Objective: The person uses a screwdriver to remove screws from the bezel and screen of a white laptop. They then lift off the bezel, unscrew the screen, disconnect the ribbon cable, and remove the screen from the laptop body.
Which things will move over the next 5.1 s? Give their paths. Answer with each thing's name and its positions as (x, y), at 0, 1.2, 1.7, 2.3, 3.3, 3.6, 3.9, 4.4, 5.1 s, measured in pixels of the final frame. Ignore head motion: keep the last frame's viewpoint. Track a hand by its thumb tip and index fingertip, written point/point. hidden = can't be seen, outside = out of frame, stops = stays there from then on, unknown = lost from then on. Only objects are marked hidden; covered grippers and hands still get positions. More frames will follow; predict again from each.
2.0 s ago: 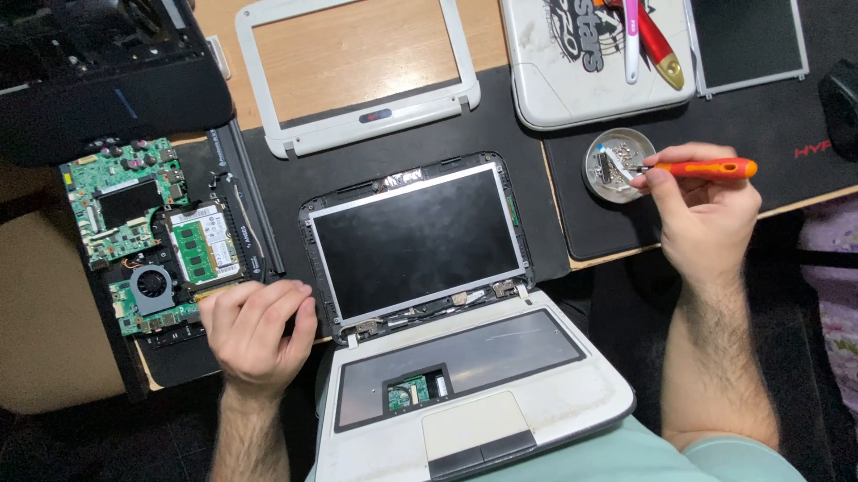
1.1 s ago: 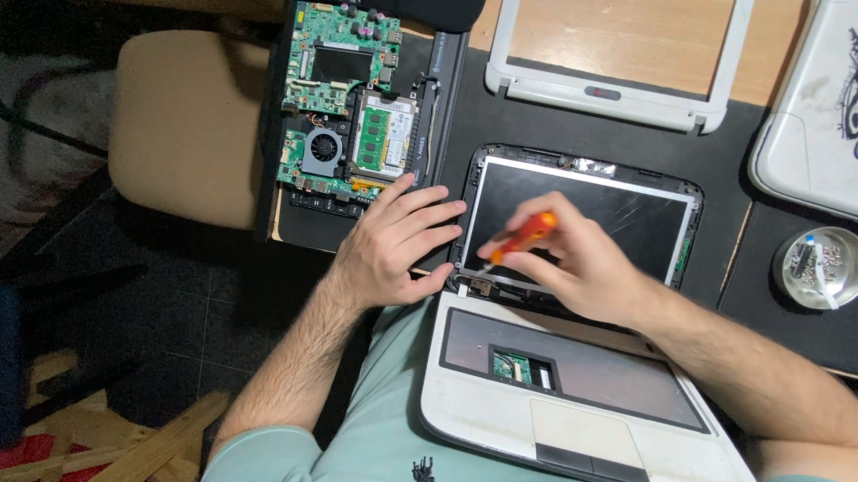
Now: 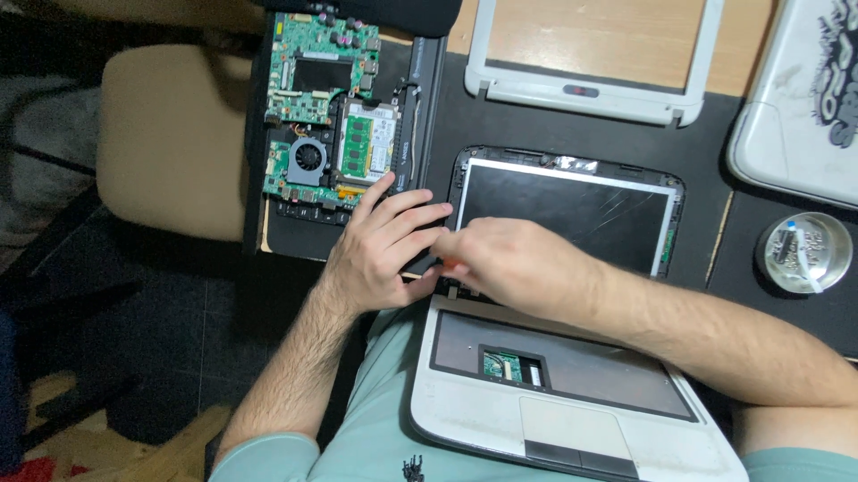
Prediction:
orange-handled screwdriver: (452, 262) (429, 275) (426, 276) (428, 258) (674, 204) outside outside (852, 280) (799, 300)
white laptop body: (547, 313) (547, 313) (547, 313) (547, 313) (547, 313) (547, 313) (547, 313) (547, 313) (563, 331)
silver-framed LCD panel: (563, 222) (563, 222) (563, 222) (563, 222) (563, 222) (563, 222) (563, 222) (563, 222) (575, 239)
left hand: (446, 267)/(448, 234) (448, 275)/(438, 239) (441, 271)/(440, 235) (436, 267)/(443, 233) (442, 259)/(450, 235) (450, 253)/(455, 232) (459, 239)/(459, 231) (509, 196)/(508, 163) (469, 246)/(464, 224)
right hand: (445, 267)/(442, 253) (425, 284)/(415, 274) (427, 276)/(415, 267) (431, 253)/(405, 263) (754, 187)/(693, 169) (853, 252)/outside outside (819, 279)/(738, 248) (771, 295)/(744, 304)

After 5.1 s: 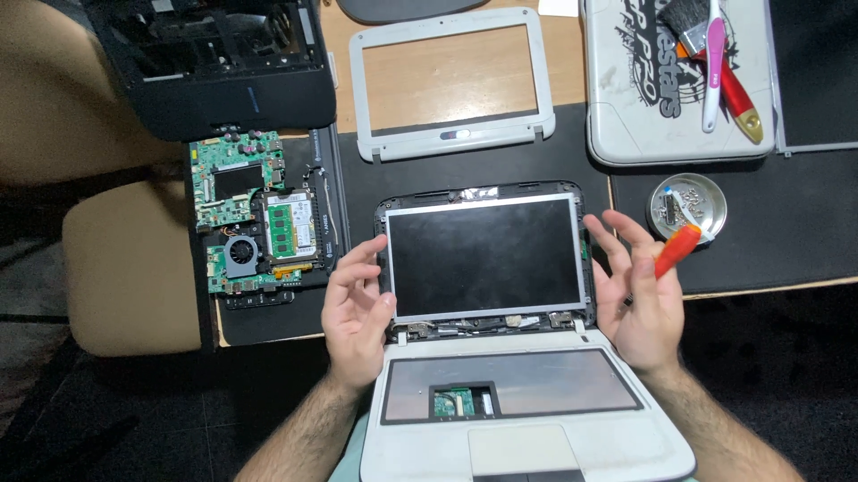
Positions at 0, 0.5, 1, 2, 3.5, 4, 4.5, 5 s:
orange-handled screwdriver: (669, 257) (689, 243) (671, 226) (658, 198) (645, 270) (607, 234) (580, 232) (579, 232)
white laptop body: (489, 344) (486, 313) (477, 288) (468, 303) stops
silver-framed LCD panel: (484, 258) (487, 221) (479, 203) (484, 204) (475, 291) stops
left hand: (389, 293)/(378, 275) (368, 284)/(362, 264) (383, 271)/(376, 239) (443, 160)/(395, 153) (353, 288)/(377, 297) (498, 240)/(489, 238) (499, 236)/(489, 234) (501, 233)/(488, 231)
right hand: (646, 259)/(633, 273) (657, 241)/(647, 232) (627, 229)/(638, 237) (594, 194)/(637, 215) (587, 301)/(638, 293) (572, 244)/(568, 242) (542, 244)/(562, 226) (543, 243)/(564, 221)

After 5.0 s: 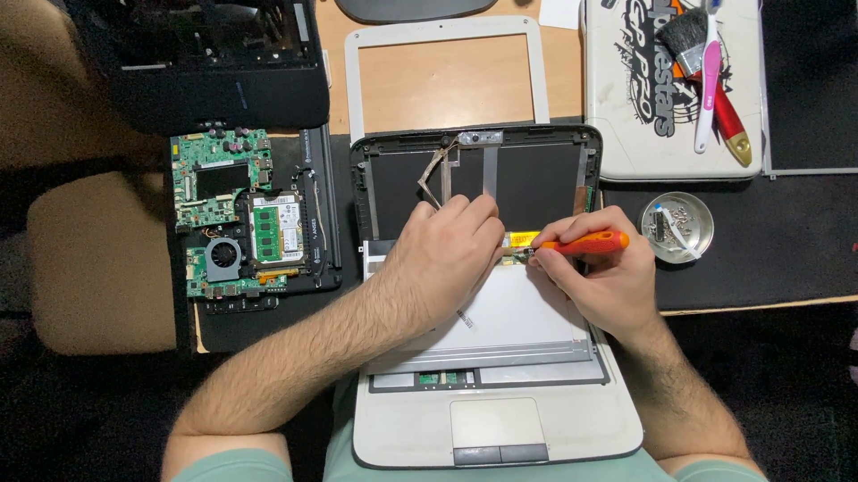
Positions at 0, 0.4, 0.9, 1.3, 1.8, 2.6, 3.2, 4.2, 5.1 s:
orange-handled screwdriver: (579, 245) (581, 249) (580, 251) (575, 251) (573, 255) (625, 292) (648, 283) hidden (601, 283)
silver-framed LCD panel: (476, 301) (476, 302) (475, 302) (475, 302) (476, 303) (475, 302) (491, 253) (500, 277) (800, 300)
left hand: (502, 244)/(488, 241) (501, 242)/(487, 237) (499, 243)/(488, 238) (500, 239)/(487, 236) (501, 239)/(488, 236) (357, 279)/(378, 277) (360, 274)/(358, 275) (380, 266)/(389, 259) (336, 225)/(339, 229)
right hand: (542, 255)/(564, 234) (542, 258)/(565, 239) (538, 260)/(563, 243) (534, 262)/(556, 243) (534, 263)/(552, 246) (596, 274)/(588, 266) (596, 266)/(608, 266) (684, 253)/(620, 234) outside

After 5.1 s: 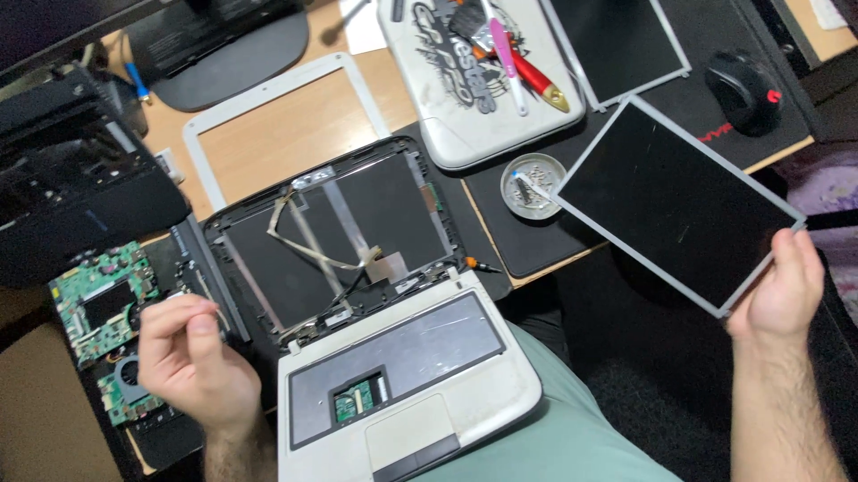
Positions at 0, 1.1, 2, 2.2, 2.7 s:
silver-framed LCD panel: (678, 205) (628, 188) stops
silver-framed LCD panel: (617, 29) (617, 29) (608, 30) (608, 26) (657, 48)
left hand: (199, 312)/(207, 314) (234, 291)/(237, 292) (240, 290)/(247, 292) stops
right hand: (779, 233)/(775, 222) (671, 182)/(697, 132) (560, 53)/outside (563, 51)/outside (642, 98)/(695, 27)

